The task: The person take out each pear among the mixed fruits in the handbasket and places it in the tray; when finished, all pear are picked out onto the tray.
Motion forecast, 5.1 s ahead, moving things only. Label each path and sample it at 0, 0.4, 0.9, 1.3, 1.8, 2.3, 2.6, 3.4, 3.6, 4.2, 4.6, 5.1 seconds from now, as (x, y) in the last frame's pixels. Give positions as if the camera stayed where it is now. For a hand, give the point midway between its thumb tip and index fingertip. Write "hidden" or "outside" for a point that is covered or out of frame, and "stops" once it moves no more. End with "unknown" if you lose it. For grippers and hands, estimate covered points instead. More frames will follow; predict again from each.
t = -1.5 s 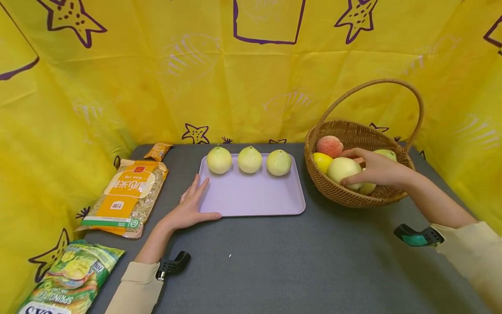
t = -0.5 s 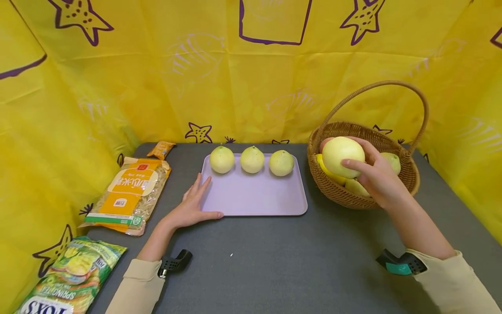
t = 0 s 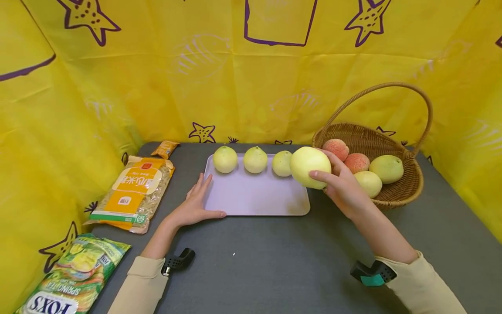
pale yellow-green pear: (310, 167) (284, 178) (257, 193) (247, 195) (233, 194) (223, 195) stops
right hand: (309, 161) (281, 175) (253, 189) (240, 191) (229, 189) (218, 188) (216, 190) (218, 193) (218, 193) (236, 190) (259, 190) (288, 186)

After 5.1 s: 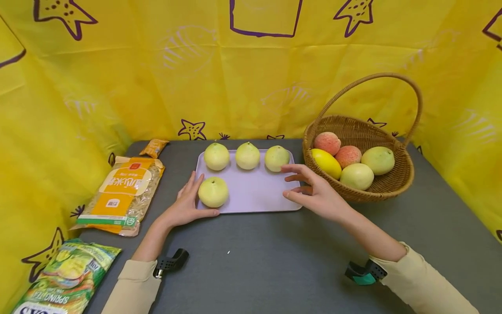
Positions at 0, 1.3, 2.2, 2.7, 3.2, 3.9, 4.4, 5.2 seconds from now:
pale yellow-green pear: (357, 177) (357, 177) (355, 178) (351, 179) (346, 175) (344, 167) (345, 162) (323, 162)
right hand: (281, 182) (343, 163) (354, 175) (348, 182) (344, 177) (341, 164) (343, 159) (322, 161)

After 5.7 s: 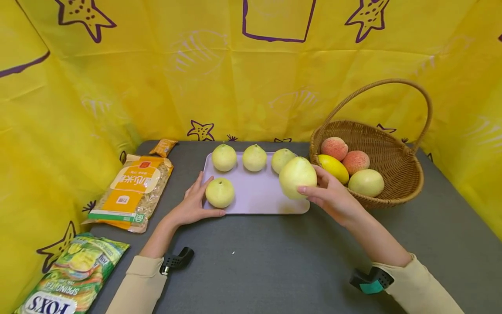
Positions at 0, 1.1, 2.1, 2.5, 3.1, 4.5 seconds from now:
pale yellow-green pear: (298, 178) (266, 194) (255, 194) stops
right hand: (297, 178) (263, 191) (253, 193) (253, 193) (266, 191) (323, 187)

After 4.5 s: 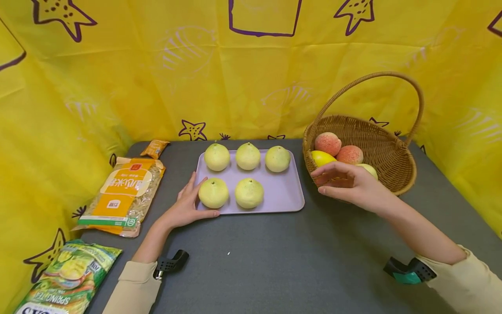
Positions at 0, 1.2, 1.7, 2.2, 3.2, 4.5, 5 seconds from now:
pale yellow-green pear: (364, 174) (364, 174) (364, 174) (360, 175) (353, 177) (347, 150) (342, 147)
right hand: (316, 184) (345, 164) (354, 168) unknown

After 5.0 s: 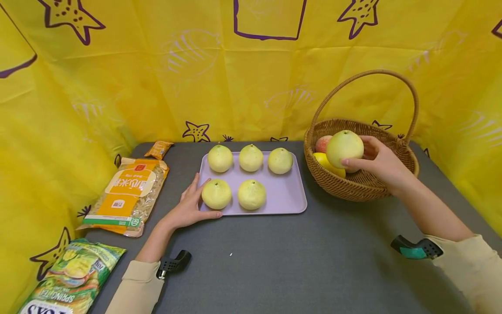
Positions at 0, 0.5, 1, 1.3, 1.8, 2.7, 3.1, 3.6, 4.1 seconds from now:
pale yellow-green pear: (345, 149) (339, 145) (317, 162) (306, 171) (295, 183) (286, 195) stops
right hand: (348, 148) (340, 146) (318, 160) (306, 170) (294, 185) (285, 195) stops

